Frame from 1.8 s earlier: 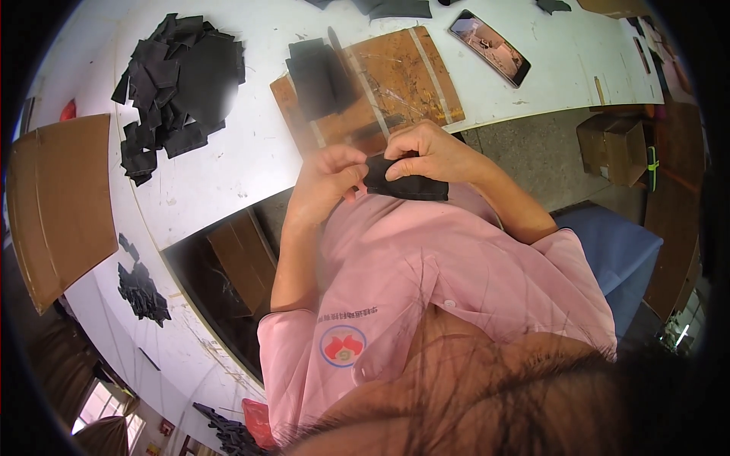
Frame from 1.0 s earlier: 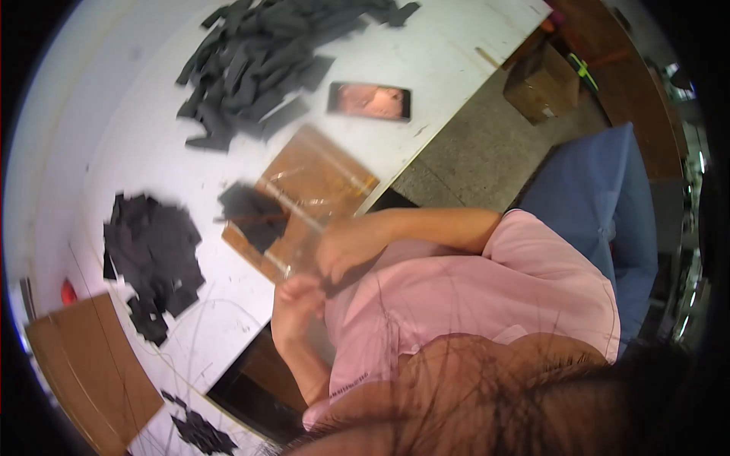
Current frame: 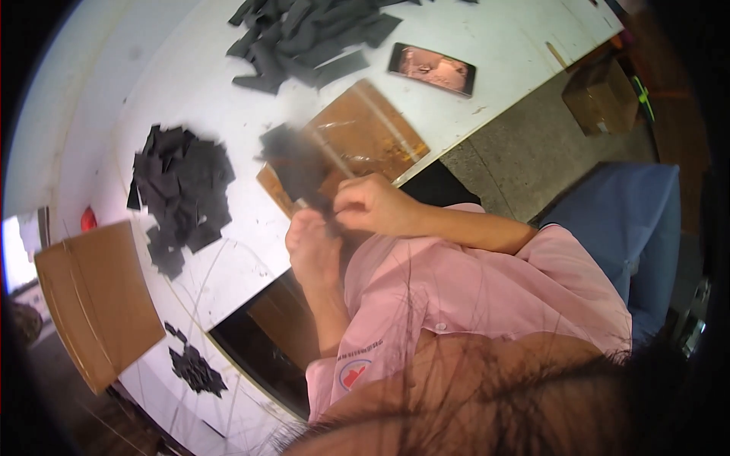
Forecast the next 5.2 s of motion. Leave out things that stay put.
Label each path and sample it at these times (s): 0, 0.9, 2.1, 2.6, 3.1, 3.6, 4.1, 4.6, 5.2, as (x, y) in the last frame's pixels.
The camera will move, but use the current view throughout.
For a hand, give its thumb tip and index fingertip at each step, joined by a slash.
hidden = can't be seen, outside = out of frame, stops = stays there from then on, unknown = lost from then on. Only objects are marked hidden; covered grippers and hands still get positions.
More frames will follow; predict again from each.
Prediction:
black fabric sleeve: (334, 222) (332, 217) (253, 185) (269, 167) (259, 169) (254, 176) (274, 163) (295, 162) (270, 169)
left hand: (323, 225)/(313, 208) (337, 217)/(318, 201) (239, 190)/(241, 153) (263, 169)/(266, 162) (273, 170)/(270, 150) (286, 154)/(286, 150) (257, 167)/(265, 151) (302, 152)/(295, 148) (227, 184)/(233, 174)
right hand: (345, 216)/(346, 214) (325, 189)/(330, 203) (251, 161)/(289, 167) (287, 154)/(297, 146) (301, 174)/(318, 159) (303, 171)/(309, 167) (300, 175)/(316, 153) (308, 172)/(314, 159) (299, 175)/(309, 153)

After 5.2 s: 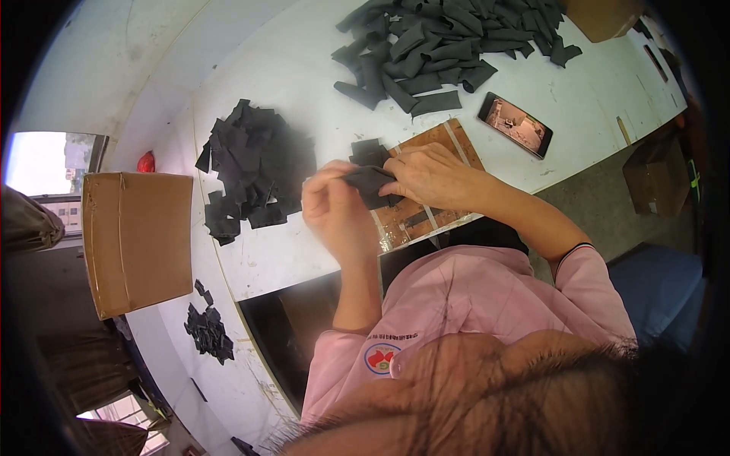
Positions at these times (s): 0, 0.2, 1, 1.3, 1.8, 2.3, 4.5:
black fabric sleeve: (368, 180) (369, 186) (360, 183) (353, 180) (346, 174) (343, 179) hidden
left hand: (335, 183)/(341, 177) (334, 188)/(340, 184) (344, 185)/(353, 183) (332, 180)/(335, 173) (534, 368)/(549, 350) (502, 383)/(529, 365) (350, 191)/(344, 189)
right hand: (388, 192)/(400, 175) (390, 193)/(408, 184) (375, 196)/(397, 189) (373, 195)/(393, 188) (376, 193)/(391, 189) (372, 191)/(389, 190) (374, 51)/(388, 56)

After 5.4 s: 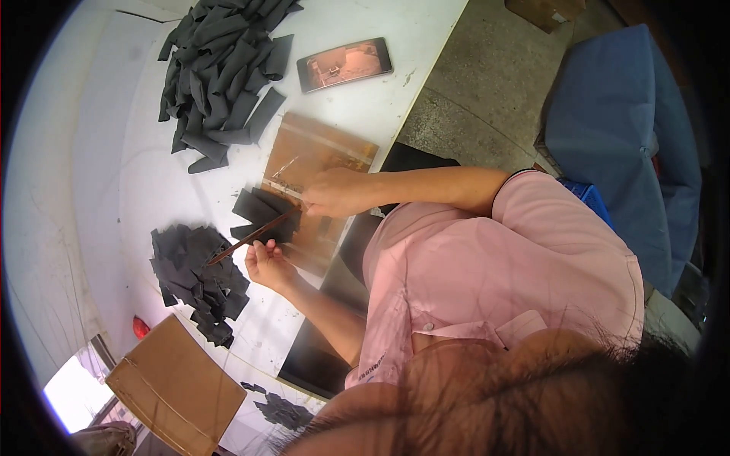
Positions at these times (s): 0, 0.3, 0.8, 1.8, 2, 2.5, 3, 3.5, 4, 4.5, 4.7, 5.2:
black fabric sleeve: (260, 231) (269, 249) (287, 229) (306, 227) (305, 217) (318, 237) (310, 226) (293, 240) (296, 251) (311, 258) (309, 290) hidden
left hand: (252, 243)/(253, 244) (267, 257)/(269, 249) (284, 248)/(281, 233) (306, 244)/(308, 241) (309, 240)/(310, 238) (315, 241)/(315, 238) (318, 243)/(313, 244) (306, 256)/(284, 257) (307, 258)/(291, 249) (301, 265)/(281, 257) (310, 302)/(291, 263) (291, 270)/(282, 269)
right hand: (314, 216)/(321, 209) (297, 249)/(293, 224) (301, 233)/(300, 229) (331, 208)/(327, 211) (329, 212)/(332, 211) (337, 241)/(337, 223) (329, 243)/(331, 238) (317, 246)/(321, 241) (311, 260)/(315, 257) (304, 254)/(311, 256) (305, 268)/(309, 271) (287, 269)/(288, 263)

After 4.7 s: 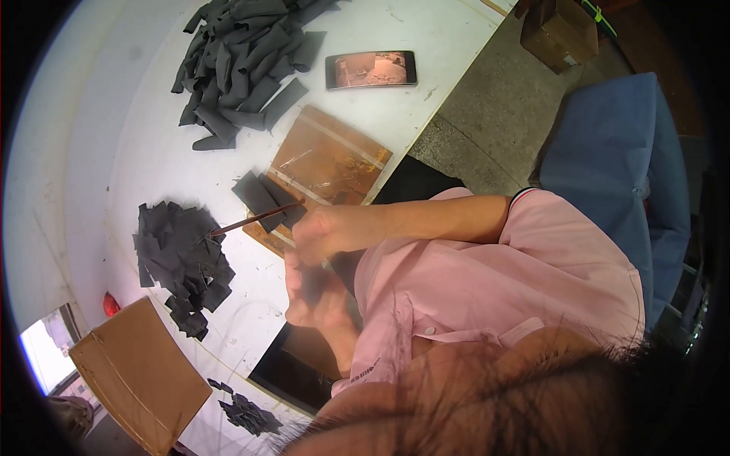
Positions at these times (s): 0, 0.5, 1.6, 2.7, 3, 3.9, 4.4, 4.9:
black fabric sleeve: (313, 280) hidden (248, 217) (248, 202) (264, 212) (242, 218) (260, 202) (261, 198)
left hand: (309, 295)/(294, 252) (292, 260)/(283, 257) (237, 223)/(228, 200) (251, 219)/(221, 216) (260, 220)/(249, 212) (249, 212)/(243, 203) (270, 195)/(262, 192) (249, 208)/(242, 201)
right hand: (307, 259)/(310, 263) (291, 257)/(293, 250) (233, 202)/(254, 211) (243, 204)/(255, 207) (257, 202)/(269, 209) (271, 216)/(282, 197) (274, 212)/(285, 201) (277, 211)/(286, 195)

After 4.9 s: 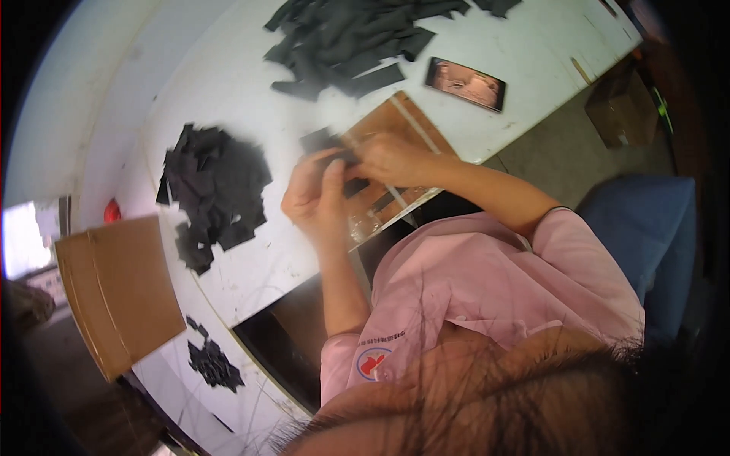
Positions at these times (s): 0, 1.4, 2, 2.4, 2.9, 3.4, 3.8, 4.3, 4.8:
black fabric sleeve: (340, 160) (314, 92) hidden hidden hidden hidden hidden hidden hidden
black fabric sleeve: hidden hidden (329, 176) (323, 181) (335, 202) (353, 231) (424, 234) (420, 230) (426, 223)
left hand: (335, 163)/(330, 154) (272, 168)/(270, 161) (338, 191)/(327, 175) (333, 193)/(327, 183) (271, 212)/(275, 215) (328, 257)/(325, 255) (400, 229)/(398, 232) (370, 224)/(387, 217) (388, 224)/(393, 219)
right hand: (345, 178)/(356, 166) (332, 67)/(340, 86) (380, 175)/(395, 171) (381, 171)/(395, 169) (377, 170)/(389, 167) (381, 167)/(393, 166) (409, 232)/(409, 221) (408, 218)/(407, 220) (411, 214)/(416, 215)

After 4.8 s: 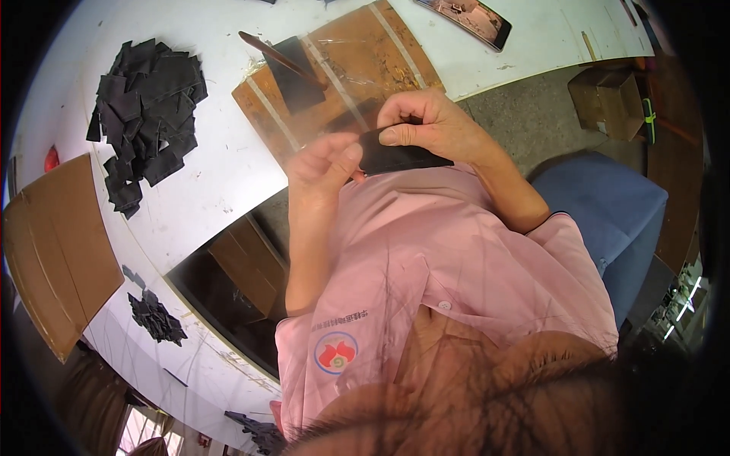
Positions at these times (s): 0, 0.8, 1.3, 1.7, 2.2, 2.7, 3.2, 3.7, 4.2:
black fabric sleeve: (401, 153) (399, 154) (400, 152) (402, 151) (396, 160) (398, 158) (392, 163) (377, 152) (346, 109)
left hand: (352, 147)/(358, 141) (353, 140)/(356, 141) (352, 136)/(361, 139) (358, 146)/(357, 141) (357, 163)/(349, 161) (360, 160)/(357, 150) (358, 165)/(357, 157) (338, 171)/(335, 163) (341, 141)/(334, 141)
right hand: (384, 138)/(390, 140) (384, 144)/(390, 138) (390, 140)/(387, 137) (390, 142)/(391, 137) (392, 157)/(393, 151) (394, 158)/(394, 149) (392, 163)/(391, 151) (397, 125)/(398, 117) (362, 143)/(364, 138)

